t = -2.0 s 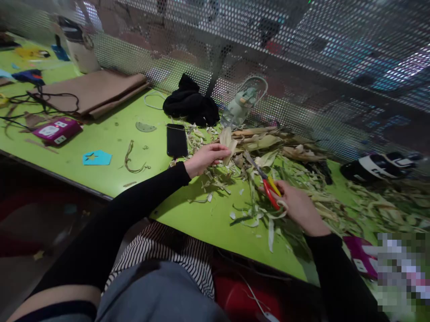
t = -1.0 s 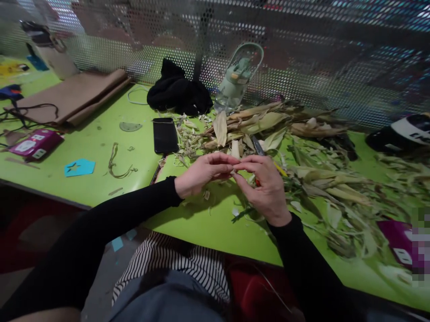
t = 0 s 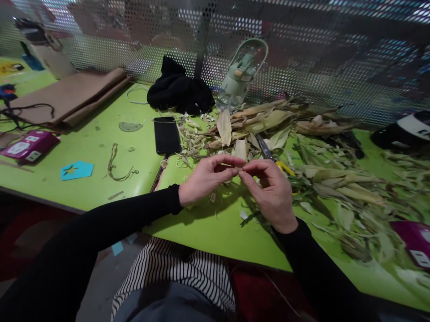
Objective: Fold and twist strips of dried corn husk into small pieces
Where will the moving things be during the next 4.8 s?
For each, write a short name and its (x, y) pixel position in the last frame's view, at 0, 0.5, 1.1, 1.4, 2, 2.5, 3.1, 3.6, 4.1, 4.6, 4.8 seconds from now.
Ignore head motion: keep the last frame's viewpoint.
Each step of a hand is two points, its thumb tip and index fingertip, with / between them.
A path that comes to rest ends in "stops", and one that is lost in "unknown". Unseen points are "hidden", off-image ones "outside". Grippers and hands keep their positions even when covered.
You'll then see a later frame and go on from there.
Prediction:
small strip of dried corn husk: (241, 152) (236, 156) (240, 155) (244, 156) (241, 159) (248, 162) (239, 174) (235, 163) (243, 166) (236, 166) (243, 168)
left hand: (242, 170)/(244, 164) (237, 170)/(240, 162) (239, 176)/(244, 166) (240, 173)/(243, 169) (242, 171)/(237, 172) (237, 176)/(237, 169) (236, 175)/(233, 173) stops
right hand: (240, 173)/(242, 170) (241, 173)/(239, 171) (241, 175)/(237, 172) (241, 173)/(241, 173) (243, 173)/(241, 173) (239, 175)/(243, 178) (240, 177)/(247, 171) (242, 179)/(235, 177) (241, 176)/(239, 176) (240, 177)/(237, 176) (240, 178)/(235, 175)

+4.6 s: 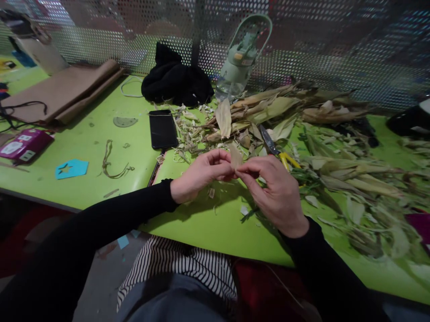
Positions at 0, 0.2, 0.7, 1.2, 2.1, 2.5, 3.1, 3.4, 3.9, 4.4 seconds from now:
small strip of dried corn husk: (236, 158) (243, 161) (243, 157) (249, 155) (235, 165) (241, 163) (240, 170) (237, 160) (250, 166) (238, 166)
left hand: (235, 169)/(232, 163) (236, 165)/(232, 163) (237, 165)/(231, 166) (243, 165)/(238, 163) (242, 169)/(236, 167) (244, 169)/(238, 168) (242, 171)/(233, 167) (239, 171)/(231, 170) (247, 170)/(238, 169) (241, 169)/(235, 167)
right hand: (240, 171)/(236, 170) (240, 171)/(235, 169) (237, 174)/(236, 173) (240, 169)/(246, 167) (242, 168)/(242, 169) (240, 169)/(245, 165) (237, 170)/(242, 170) (238, 173)/(238, 172) (242, 166)/(248, 165) (237, 170)/(242, 171)

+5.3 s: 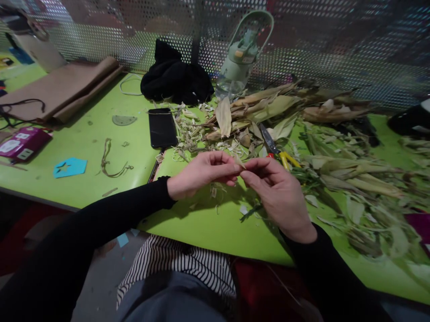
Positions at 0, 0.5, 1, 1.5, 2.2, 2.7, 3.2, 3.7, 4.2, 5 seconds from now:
small strip of dried corn husk: (240, 163) (247, 166) (242, 164) (249, 169) (246, 163) (242, 167) (247, 166) (246, 174) (244, 167) (242, 169)

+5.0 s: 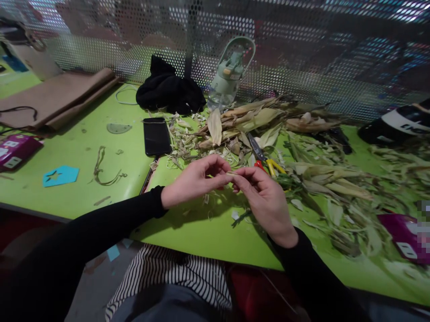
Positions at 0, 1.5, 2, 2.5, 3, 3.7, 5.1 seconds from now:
small strip of dried corn husk: (231, 175) (231, 170) (227, 181) (231, 173) (222, 177) (227, 174) (232, 178)
small folded bow-shaped husk piece: hidden hidden hidden hidden (200, 174) (221, 180) (221, 179)
left hand: (238, 176)/(228, 173) (227, 171)/(221, 170) (228, 178)/(224, 177) (222, 161)/(220, 155) (196, 183)/(197, 177) (224, 179)/(221, 172) (219, 179)/(218, 176)
right hand: (232, 175)/(231, 175) (236, 171)/(233, 167) (228, 181)/(225, 179) (231, 176)/(234, 174) (223, 178)/(226, 176) (229, 180)/(230, 178) (234, 180)/(237, 178)

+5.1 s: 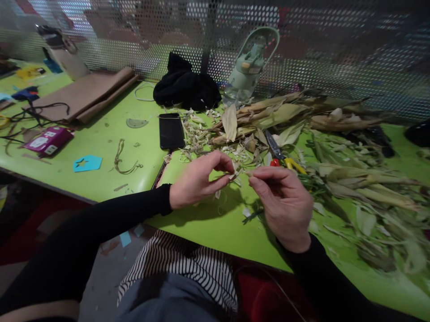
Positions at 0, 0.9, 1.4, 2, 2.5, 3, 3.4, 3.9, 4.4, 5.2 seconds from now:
small strip of dried corn husk: (247, 174) (251, 174) (244, 177) (243, 177) (241, 179) (239, 179) (227, 187) (232, 181) (234, 181) (238, 181)
small folded bow-shaped husk piece: (234, 174) (238, 173) (237, 174) (234, 173) (232, 175) (226, 184) (223, 189) (226, 179) (227, 175) (226, 174)
left hand: (232, 174)/(231, 171) (236, 172)/(234, 166) (243, 182)/(238, 175) (244, 181)/(233, 174) (244, 184)/(236, 175) (242, 181)/(236, 178) (231, 189)/(225, 185) (238, 187)/(232, 178) (236, 184)/(234, 177) (238, 179)/(231, 172)
right hand: (248, 177)/(252, 174) (253, 177)/(258, 175) (246, 178)/(250, 176) (247, 180)/(250, 178) (243, 183)/(244, 180) (240, 185)/(236, 182) (231, 187)/(229, 187) (234, 180)/(234, 180) (236, 179)/(237, 181) (238, 179)/(238, 173)

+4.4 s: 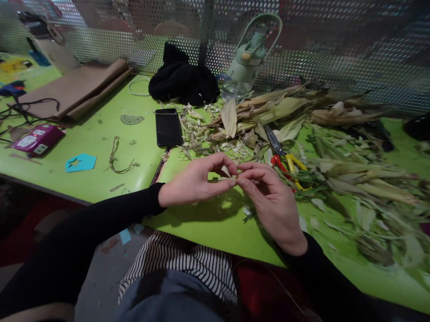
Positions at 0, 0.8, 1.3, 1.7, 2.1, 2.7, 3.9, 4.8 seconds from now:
small strip of dried corn husk: (235, 179) (239, 179) (233, 188) (235, 187) (235, 189) (234, 188) (234, 186) (231, 182)
small folded bow-shaped husk piece: (228, 174) (227, 172) (226, 184) (228, 187) (226, 188) (227, 184) (226, 179) (223, 174)
left hand: (237, 182)/(235, 175) (240, 178)/(232, 170) (231, 189)/(233, 184) (233, 195)/(237, 183) (231, 192)/(235, 185) (232, 194)/(234, 183) (240, 190)/(234, 182) (228, 187)/(229, 181)
right hand: (237, 178)/(238, 179) (240, 177)/(239, 171) (238, 186)/(236, 190) (236, 185)/(237, 189) (235, 188)/(237, 190) (237, 186)/(238, 190) (239, 186)/(239, 190) (235, 184)/(233, 188)

